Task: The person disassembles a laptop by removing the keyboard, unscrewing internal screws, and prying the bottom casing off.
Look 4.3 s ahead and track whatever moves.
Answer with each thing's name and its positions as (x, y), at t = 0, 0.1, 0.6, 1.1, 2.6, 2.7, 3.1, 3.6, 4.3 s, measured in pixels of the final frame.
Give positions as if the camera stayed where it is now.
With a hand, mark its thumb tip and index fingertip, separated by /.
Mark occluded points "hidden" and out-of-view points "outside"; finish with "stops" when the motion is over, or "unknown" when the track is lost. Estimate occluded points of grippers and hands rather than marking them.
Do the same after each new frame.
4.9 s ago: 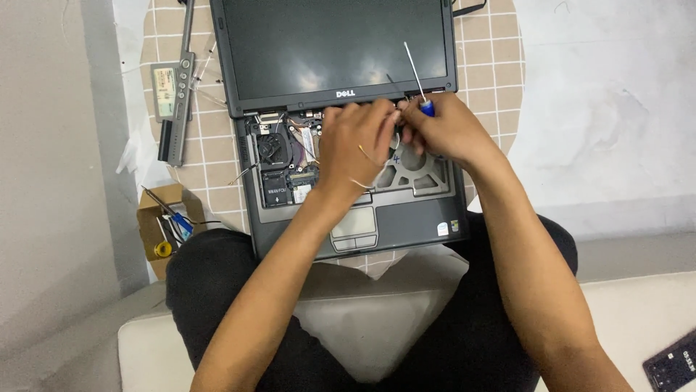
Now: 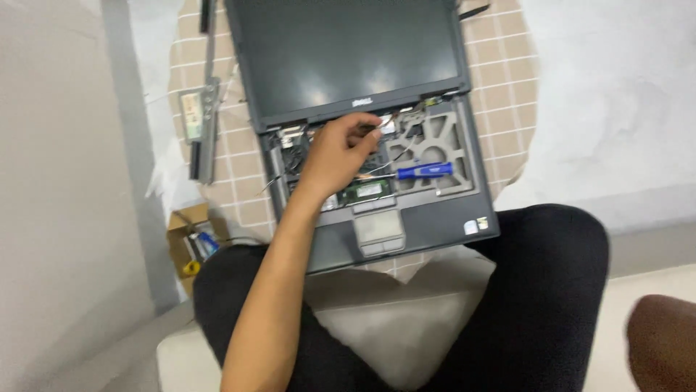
Dell laptop screen with cables: (348, 52) (348, 52) (348, 52) (348, 52) (356, 27) (356, 17) outside outside (339, 13)
left hand: (378, 131)/(383, 117) (379, 131)/(384, 117) (369, 123)/(376, 114) (279, 76)/(282, 62) (236, 49)/(217, 30) (238, 42)/(205, 11) (232, 18)/outside (235, 14)/outside (257, 54)/(227, 34)

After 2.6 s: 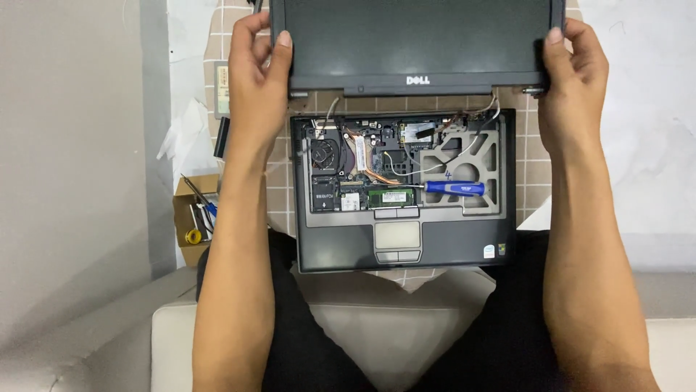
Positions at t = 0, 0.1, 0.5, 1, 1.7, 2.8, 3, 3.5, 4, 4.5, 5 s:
Dell laptop screen with cables: (418, 37) (421, 27) (419, 3) outside (397, 16) stops
left hand: (288, 39)/(270, 15) (294, 34)/outside (291, 7)/outside outside (304, 44)/(276, 17) (310, 100)/(313, 91) (309, 100)/(311, 95) (301, 94)/(301, 86) (309, 111)/(312, 103) (304, 98)/(304, 90) (326, 108)/(315, 102)
right hand: (549, 33)/(547, 30) (565, 27)/(551, 10) (570, 19)/outside (526, 20)/outside (499, 52)/(520, 29) (425, 92)/(425, 91) (429, 88)/(432, 85) (448, 94)/(443, 98) (449, 107)/(435, 105) (456, 100)/(445, 97) (455, 113)/(443, 109)

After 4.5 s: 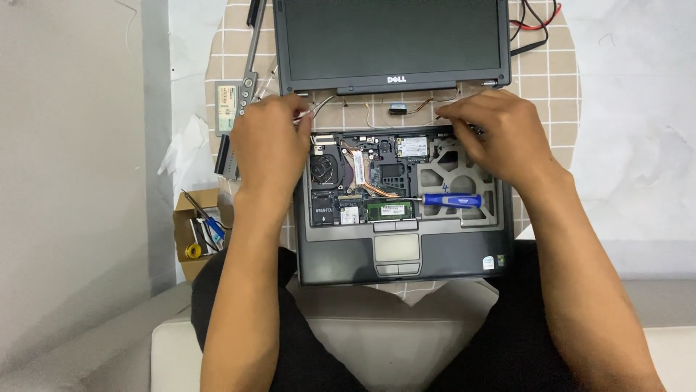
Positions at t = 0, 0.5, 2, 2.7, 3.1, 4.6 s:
blue-handled screwdriver: (432, 199) (432, 199) (432, 199) (432, 199) (432, 199) (513, 128)
left hand: (304, 117)/(304, 109) (325, 127)/(315, 121) (302, 115)/(304, 110) (305, 126)/(309, 122) (302, 143)/(294, 124) (309, 172)/(286, 153)
right hand: (452, 117)/(441, 114) (451, 129)/(439, 126) (382, 138)/(382, 129) (383, 137)/(383, 128) (480, 127)/(479, 114) (498, 144)/(515, 124)

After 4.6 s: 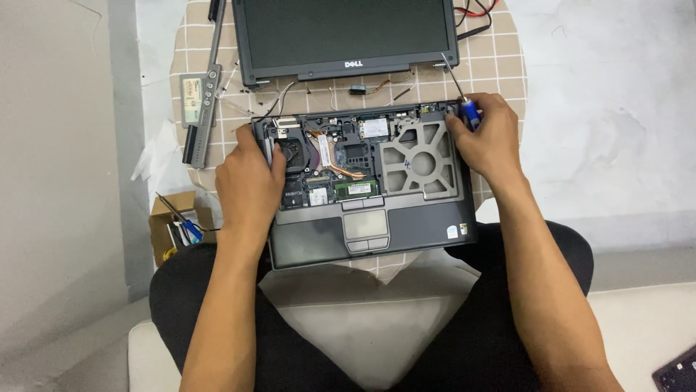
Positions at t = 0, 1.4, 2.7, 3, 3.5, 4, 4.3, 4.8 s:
blue-handled screwdriver: (465, 105) (475, 97) (496, 125) (472, 144) (456, 179) stops
opened laptop base: (364, 183) (364, 184) (363, 194) (363, 194) (354, 207) (355, 207) (358, 208) (356, 197)
left hand: (273, 151)/(250, 134) (271, 146)/(252, 130) (249, 201)/(228, 177) (275, 263)/(264, 249) (265, 290)/(263, 272) (275, 282)/(265, 267) (265, 274)/(273, 262) (283, 267)/(288, 256)
right hand: (452, 118)/(465, 99) (445, 121)/(460, 104) (486, 134)/(505, 114) (452, 146)/(470, 131) (308, 287)/(291, 234) (306, 289)/(289, 234) (298, 289)/(284, 240) (312, 253)/(301, 243)

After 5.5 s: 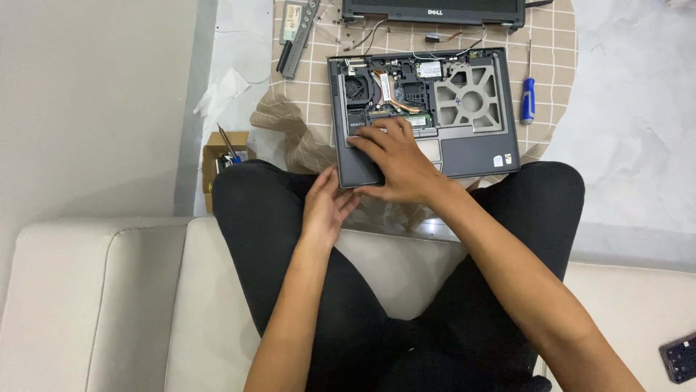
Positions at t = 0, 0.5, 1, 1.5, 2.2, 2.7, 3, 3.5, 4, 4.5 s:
opened laptop base: (422, 117) (423, 116) (423, 117) (422, 117) (450, 118) (470, 129) (479, 113) (482, 78) (490, 68) (483, 71)
left hand: (335, 171)/(339, 164) (339, 166)/(345, 166) (343, 170)/(346, 169) (341, 167)/(347, 167) (348, 154)/(353, 159) (342, 142)/(356, 154) (391, 149)/(375, 133) (433, 87)/(412, 78) (433, 52)/(428, 52) (425, 64)/(426, 60)
right hand: (356, 192)/(351, 142) (354, 193)/(350, 147) (387, 192)/(383, 138) (385, 188)/(384, 144) (425, 179)/(415, 120) (434, 170)/(419, 127) (439, 128)/(417, 107) (444, 82)/(416, 81) (446, 62)/(422, 71) (492, 62)/(479, 68)

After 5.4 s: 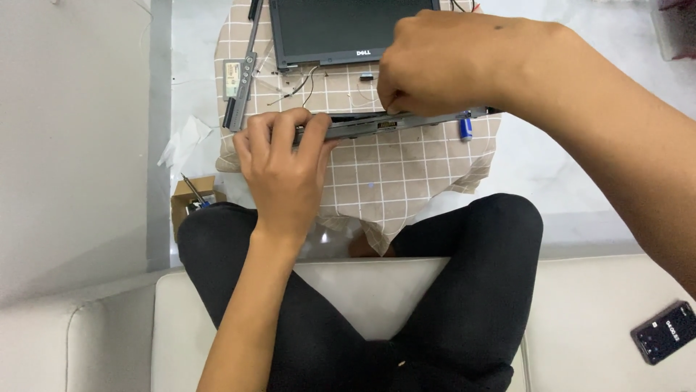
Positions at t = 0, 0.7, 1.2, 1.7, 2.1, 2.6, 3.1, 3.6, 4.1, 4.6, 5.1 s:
opened laptop base: (381, 124) (380, 115) (387, 108) (402, 112) (404, 119) (452, 101) (413, 152) (409, 180) (406, 186) (387, 197) (413, 206)
left hand: (332, 132)/(324, 121) (332, 122)/(323, 105) (339, 119)/(329, 100) (335, 121)/(325, 111) (334, 129)/(325, 123) (324, 140)/(295, 127) (346, 170)/(293, 124) (376, 171)/(313, 151) (373, 198)/(313, 163) (370, 227)/(311, 184) (366, 229)/(311, 191)
right hand: (414, 87)/(436, 102) (441, 63)/(450, 85) (478, 57)/(492, 65) (526, 59)/(511, 66) (465, 145)/(491, 87) (549, 113)/(579, 76) (458, 161)/(471, 130) (453, 200)/(438, 172) (449, 206)/(436, 192) (444, 225)/(453, 210) (554, 231)/(492, 215)

